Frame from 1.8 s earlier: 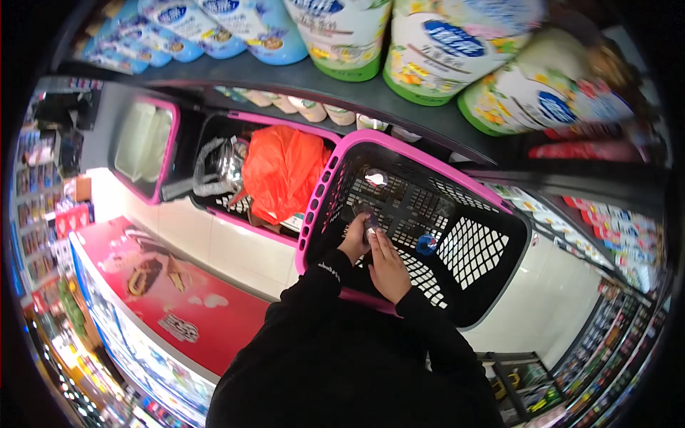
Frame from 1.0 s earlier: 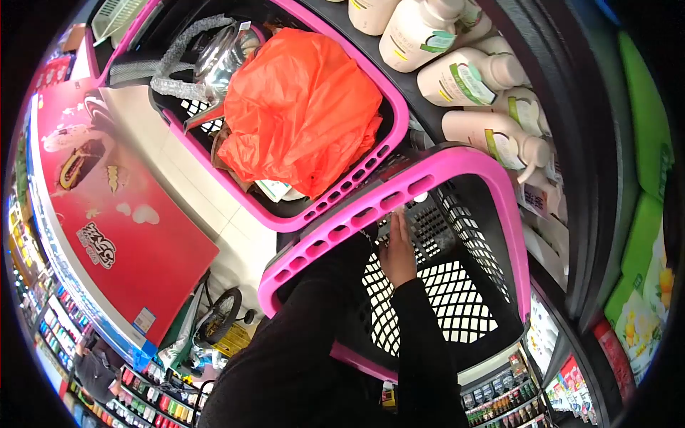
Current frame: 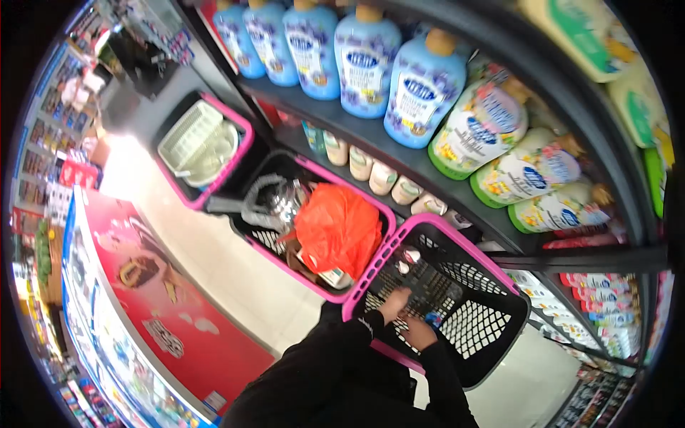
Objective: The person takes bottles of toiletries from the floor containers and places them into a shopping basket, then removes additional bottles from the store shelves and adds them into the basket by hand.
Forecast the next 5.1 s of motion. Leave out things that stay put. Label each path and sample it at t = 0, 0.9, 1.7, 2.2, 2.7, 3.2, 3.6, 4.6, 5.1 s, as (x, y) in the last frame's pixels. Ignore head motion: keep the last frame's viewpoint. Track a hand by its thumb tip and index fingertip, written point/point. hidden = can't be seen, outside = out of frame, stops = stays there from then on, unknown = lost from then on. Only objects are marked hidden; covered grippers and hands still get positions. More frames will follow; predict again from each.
teal bottle with pale cap: (315, 139) (315, 139) (315, 139) (315, 139) (315, 139) hidden hidden (221, 279) (261, 384)
left hand: (410, 291)/(410, 291) (324, 333)/(336, 328) (230, 291)/(242, 292) (234, 194)/(244, 199) (293, 135)/(303, 149) (310, 121)/(322, 130) (298, 123)/(313, 129) (220, 270)/(232, 276) (258, 373)/(271, 376)
right hand: (401, 331)/(401, 316) (307, 390)/(318, 377) (233, 370)/(240, 358) (230, 256)/(236, 241) (279, 144)/(295, 126) (293, 130)/(302, 127) (284, 140)/(294, 123) (198, 304)/(215, 286) (231, 402)/(248, 403)

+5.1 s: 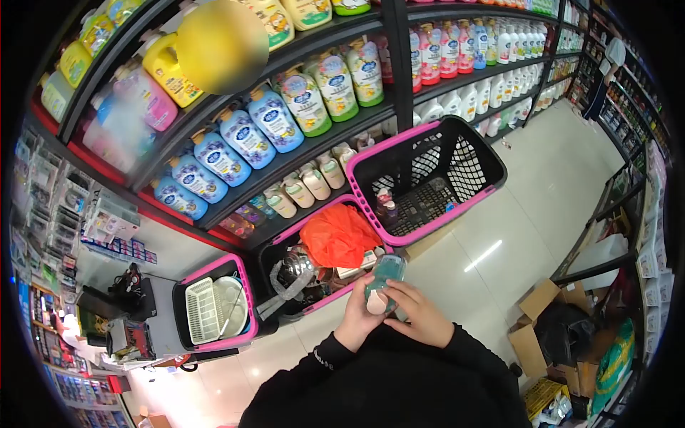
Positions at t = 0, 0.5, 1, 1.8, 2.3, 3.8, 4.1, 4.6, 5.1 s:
teal bottle with pale cap: (383, 284) (419, 227) (415, 189) (401, 198) (397, 218) stops
left hand: (369, 277)/(381, 274) (409, 222)/(420, 225) (408, 190)/(418, 191) (402, 202)/(408, 204) (400, 218)/(401, 220) (402, 210)/(410, 214) (403, 195)/(409, 201) (399, 217)/(399, 217) (424, 257)/(423, 254)
right hand: (390, 322)/(387, 290) (428, 257)/(428, 225) (430, 201)/(427, 179) (420, 198)/(407, 190) (416, 213)/(403, 209) (413, 210)/(408, 207) (426, 210)/(418, 204) (437, 230)/(428, 216) (459, 292)/(451, 276)

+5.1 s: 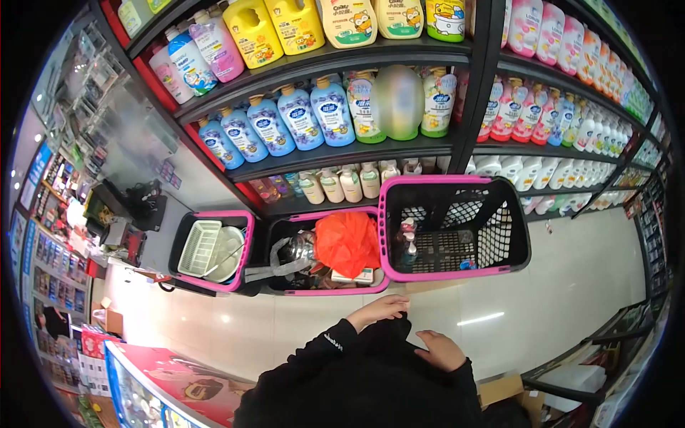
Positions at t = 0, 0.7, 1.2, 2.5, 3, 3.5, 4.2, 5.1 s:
cream pump bottle: (311, 188) (311, 188) (311, 188) (306, 196) (307, 237) (370, 290) (432, 254) (436, 247)
left hand: (405, 304)/(408, 300) (322, 283)/(330, 279) (288, 219)/(296, 220) (301, 193)/(309, 193) (309, 252)/(307, 236) (368, 309)/(370, 287) (424, 245)/(436, 253) (432, 242)/(437, 248)
right hand: (417, 351)/(419, 333) (363, 336)/(362, 320) (301, 238)/(300, 225) (300, 205)/(300, 192) (296, 255)/(298, 234) (360, 330)/(364, 303) (436, 274)/(440, 250) (446, 248)/(442, 237)

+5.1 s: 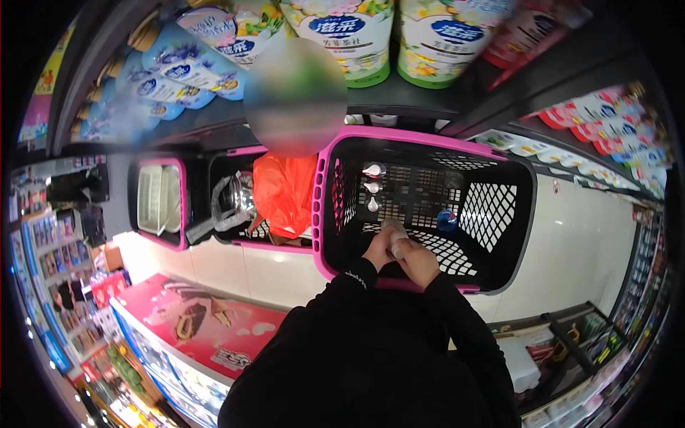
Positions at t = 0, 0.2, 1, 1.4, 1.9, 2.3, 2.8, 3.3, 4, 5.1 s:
cream pump bottle: (395, 238) (389, 233) (375, 223) (374, 224) (366, 219) stops
left hand: (392, 227)/(399, 230) (393, 227)/(393, 226) (372, 219)/(371, 216) (372, 220)/(373, 218) (365, 220)/(368, 222) (363, 212)/(364, 216) (360, 257)/(371, 247) (355, 305)/(366, 295) (301, 330)/(312, 319) (230, 149)/(241, 149)
right hand: (401, 259)/(400, 242) (401, 251)/(396, 236) (379, 233)/(374, 222) (378, 230)/(371, 217) (370, 231)/(365, 217) (378, 239)/(376, 229) (397, 294)/(400, 274) (381, 352)/(389, 338) (361, 382)/(364, 366) (232, 173)/(232, 149)

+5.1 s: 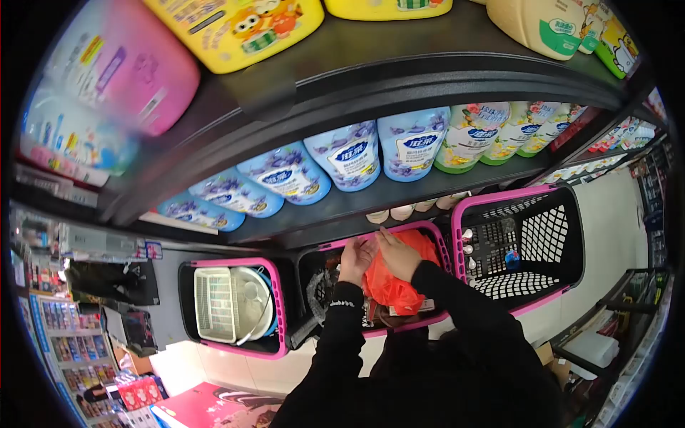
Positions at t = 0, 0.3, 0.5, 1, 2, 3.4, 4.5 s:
cream pump bottle: (378, 216) (378, 219) (377, 221) (377, 226) (498, 361) (525, 276) (488, 246)
left hand: (357, 238)/(366, 237) (357, 208)/(372, 209) (358, 204)/(370, 202) (365, 216)/(375, 214) (491, 362)/(496, 354) (523, 270)/(519, 267) (487, 239)/(474, 246)
right hand: (384, 257)/(380, 234) (372, 228)/(371, 212) (371, 222)/(375, 212) (383, 242)/(378, 225) (515, 390)/(525, 378) (545, 305)/(546, 284) (509, 255)/(501, 244)

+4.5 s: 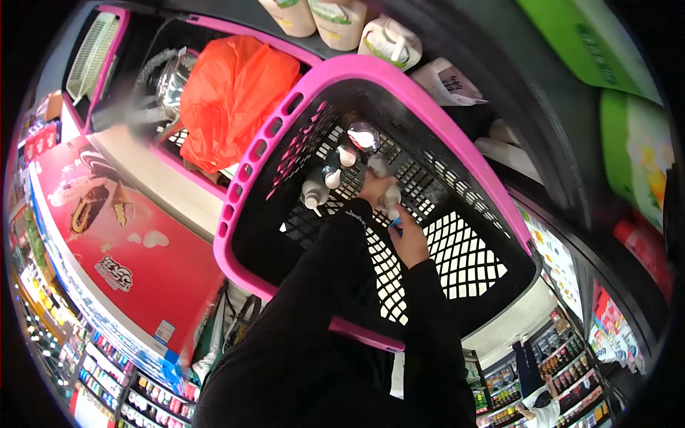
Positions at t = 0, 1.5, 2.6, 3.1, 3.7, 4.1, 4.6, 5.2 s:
cream pump bottle: (384, 186) (387, 166) stops
left hand: (393, 177)/(374, 168) (382, 187)/(385, 195) (261, 402)/(278, 386) (248, 414)/(265, 405) (163, 358)/(166, 335) (103, 214)/(122, 173) outside/(237, 13) outside
right hand: (390, 229)/(398, 206) (380, 233)/(387, 213) (272, 417)/(278, 413) (258, 413)/(263, 410) (227, 399)/(228, 393) (149, 323)/(145, 305) (180, 58)/(199, 9) (219, 5)/outside

